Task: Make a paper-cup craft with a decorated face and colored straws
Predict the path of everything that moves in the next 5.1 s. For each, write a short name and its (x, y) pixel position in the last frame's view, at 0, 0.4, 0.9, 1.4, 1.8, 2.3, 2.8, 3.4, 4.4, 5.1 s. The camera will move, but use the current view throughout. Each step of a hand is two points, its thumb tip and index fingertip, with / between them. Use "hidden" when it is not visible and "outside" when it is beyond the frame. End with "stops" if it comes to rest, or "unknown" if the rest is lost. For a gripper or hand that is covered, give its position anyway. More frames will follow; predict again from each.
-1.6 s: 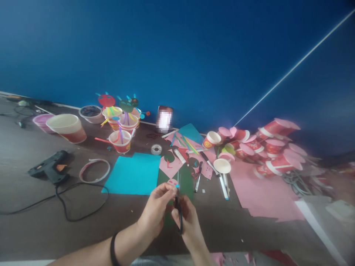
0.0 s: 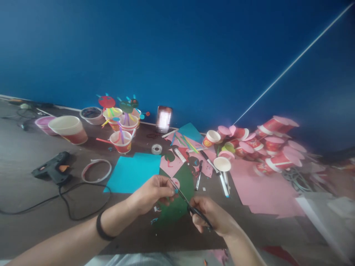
black-handled scissors: (189, 205) (190, 207) (200, 204) (222, 203) (223, 204) stops
small blue paper piece: (176, 191) (177, 192) (176, 190) (175, 177) (177, 177) (181, 183) (179, 187) (177, 199) stops
left hand: (177, 193)/(173, 194) (176, 195)/(173, 195) (178, 190)/(173, 193) (175, 179)/(173, 183) (177, 180)/(176, 184) (180, 188)/(180, 189) (182, 191)/(181, 186) (172, 201)/(176, 197) (168, 205)/(175, 202) (166, 201)/(166, 202)
right hand: (192, 219)/(192, 214) (190, 220)/(195, 215) (198, 216)/(201, 214) (223, 210)/(231, 215) (207, 187)/(206, 187) (184, 180)/(185, 184) (181, 188)/(181, 192) (180, 198)/(178, 202) (199, 203)/(197, 202) (217, 201)/(215, 199)

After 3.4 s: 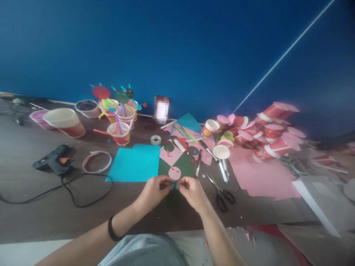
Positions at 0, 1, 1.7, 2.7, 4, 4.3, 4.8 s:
white marker: (168, 125) (168, 125) (168, 125) (168, 125) (168, 125) (164, 127) (156, 130)
left hand: (172, 187)/(175, 183) (168, 191)/(175, 188) (165, 187)/(166, 188) (156, 170)/(159, 158) (163, 177)/(168, 170) (163, 178)/(169, 173) (163, 179)/(169, 177)
right hand: (179, 185)/(177, 188) (198, 188)/(195, 188) (215, 186)/(214, 184) (201, 184)/(199, 184) (165, 130)/(162, 128) (160, 132)/(160, 127) (162, 129)/(160, 129)

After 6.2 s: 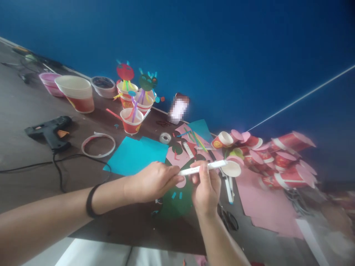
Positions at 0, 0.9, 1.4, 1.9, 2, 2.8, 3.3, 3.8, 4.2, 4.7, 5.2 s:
white marker: (203, 168) (205, 189) (206, 200) (195, 199) stops
left hand: (182, 178)/(172, 184) (174, 192)/(162, 211) (171, 177)/(175, 182) (173, 190)/(177, 196) (172, 191)/(178, 196) (172, 190)/(176, 193) (172, 190)/(175, 192) (173, 187)/(174, 188) (174, 186)/(171, 186) stops

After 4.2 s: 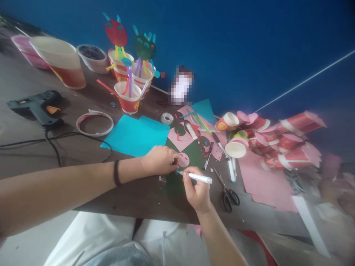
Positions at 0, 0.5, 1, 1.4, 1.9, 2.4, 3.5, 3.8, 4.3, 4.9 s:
white marker: (196, 177) (195, 176) (196, 176) (197, 176) (196, 175) (197, 176) (212, 173) (205, 171) stops
left hand: (176, 165)/(173, 165) (175, 165)/(173, 165) (175, 165)/(173, 166) (175, 165)/(173, 165) (175, 165)/(173, 166) (175, 165)/(174, 166) (174, 164)/(173, 165) (175, 165)/(178, 163) (173, 166)/(187, 172) (174, 166)/(187, 172)
right hand: (185, 176)/(183, 174) (185, 175)/(183, 174) (185, 175)/(183, 175) (186, 174)/(184, 174) (186, 174)/(184, 174) (186, 174)/(184, 175) (202, 169)/(198, 172) (197, 168)/(194, 171) stops

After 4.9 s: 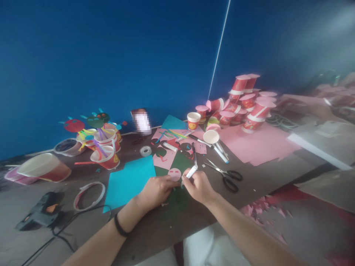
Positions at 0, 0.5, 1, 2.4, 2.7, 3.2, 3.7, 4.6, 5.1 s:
white marker: (190, 174) (191, 173) (191, 174) (195, 172) (195, 171) (195, 171) (198, 171) (186, 186) (175, 181)
left hand: (169, 187)/(183, 185) (169, 188)/(183, 185) (169, 188)/(183, 184) (170, 187)/(179, 185) (171, 186)/(177, 184) (172, 185)/(175, 185) (168, 186)/(172, 172) (171, 210)/(171, 171) (172, 214)/(174, 179)
right hand: (185, 177)/(184, 181) (185, 176)/(184, 180) (185, 176)/(184, 180) (188, 174)/(187, 178) (188, 173)/(187, 177) (187, 174)/(186, 177) (189, 172)/(188, 177) (177, 191)/(174, 195) unknown

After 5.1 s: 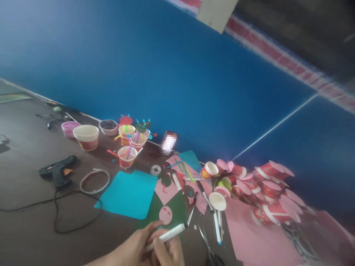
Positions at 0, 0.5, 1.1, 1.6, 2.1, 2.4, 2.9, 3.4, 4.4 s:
white marker: (174, 233) (167, 219) (165, 212) (160, 224) (184, 176) (177, 165) hidden hidden hidden
left hand: outside/(173, 228) (153, 234)/(169, 199) (153, 210)/(154, 215) (151, 225)/(153, 231) (144, 195)/(147, 175) (142, 194)/(148, 183) (139, 191)/(145, 186) (139, 191)/(145, 184) (142, 200)/(150, 192)

